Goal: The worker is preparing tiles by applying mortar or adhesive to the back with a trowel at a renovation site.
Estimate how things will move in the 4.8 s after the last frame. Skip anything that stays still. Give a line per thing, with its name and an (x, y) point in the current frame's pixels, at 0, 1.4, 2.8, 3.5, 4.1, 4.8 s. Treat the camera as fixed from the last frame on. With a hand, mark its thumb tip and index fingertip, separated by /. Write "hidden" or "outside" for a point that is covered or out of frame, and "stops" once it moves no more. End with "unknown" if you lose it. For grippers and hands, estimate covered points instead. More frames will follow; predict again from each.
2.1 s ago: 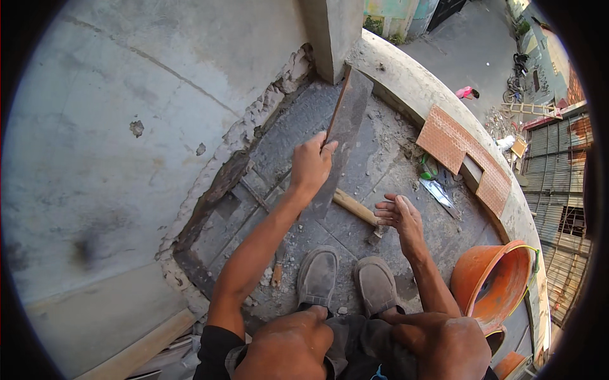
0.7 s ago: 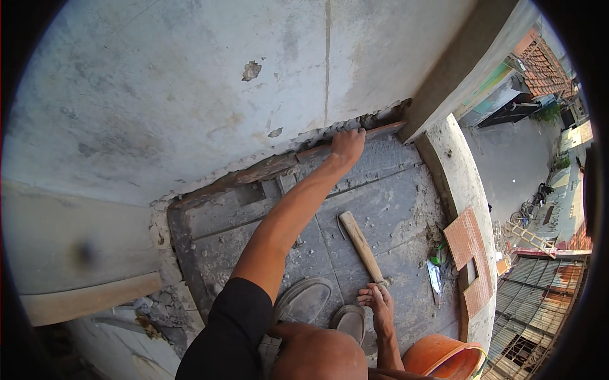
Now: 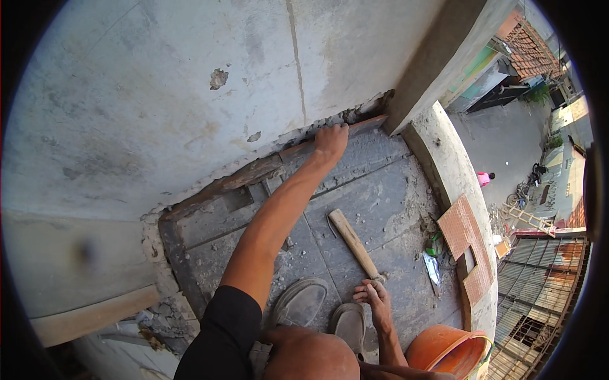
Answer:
long narrow tile strip with terracotta back: (337, 136) (337, 130) (324, 126) stops
left hand: (342, 131)/(343, 128) (329, 133)/(330, 125) (292, 137)/(296, 127) (292, 139)/(295, 129) (295, 137)/(297, 127) (292, 134)/(296, 124)

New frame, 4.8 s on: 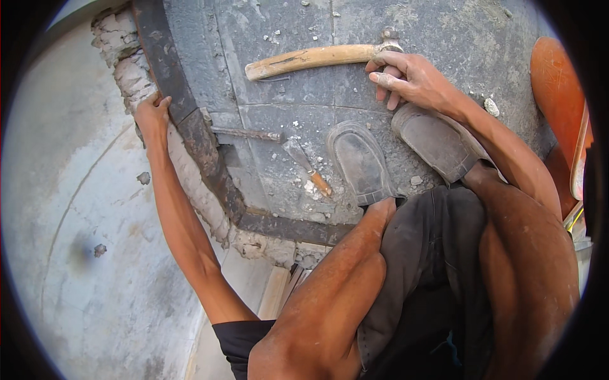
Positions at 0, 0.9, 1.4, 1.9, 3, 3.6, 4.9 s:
long narrow tile strip with terracotta back: (165, 61) (165, 59) (166, 55) (162, 52) outside outside hidden
left hand: (167, 98)/(160, 91) (168, 96)/(159, 91) (169, 94)/(162, 88) (168, 96)/(163, 94) (380, 90)/(274, 1) (213, 44)/(230, 3) unknown
right hand: (377, 78)/(375, 75) (379, 76)/(377, 75) (382, 74)/(379, 74) (381, 79)/(378, 75) outside unknown

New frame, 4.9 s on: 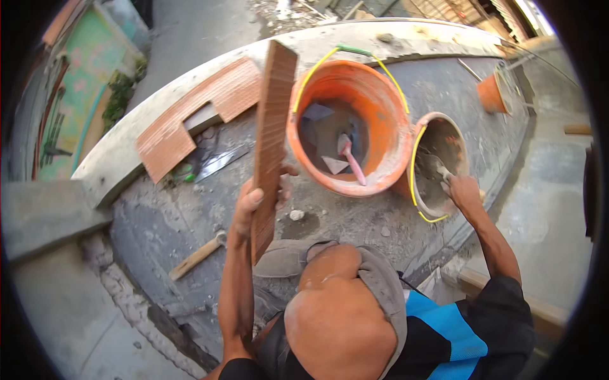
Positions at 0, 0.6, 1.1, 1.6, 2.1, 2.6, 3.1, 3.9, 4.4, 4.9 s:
long narrow tile strip with terracotta back: (271, 152) (307, 156) (312, 151) (317, 150) (325, 152) (308, 149) (320, 153) (266, 151) (215, 203) (170, 209)
wooden-handled mortar trowel: (446, 176) (430, 151) (422, 182) (429, 160) (430, 189) (430, 160) (433, 186) (391, 85) (249, 70) (314, 80)
left hand: (257, 194)/(285, 161) (299, 192)/(312, 157) (306, 186)/(317, 159) (309, 186)/(324, 158) (315, 188)/(328, 162) (302, 182)/(312, 154) (313, 185)/(325, 156) (240, 155)/(280, 119) (180, 227)/(211, 149) (146, 229)/(172, 161)
right hand: (444, 186)/(451, 184) (436, 163)/(438, 165) (435, 198)/(442, 198) (438, 175)/(440, 177) (440, 201)/(445, 196) (443, 172)/(445, 172) (445, 200)/(448, 194) (410, 150)/(411, 130) (254, 133)/(254, 107) (326, 137)/(337, 126)

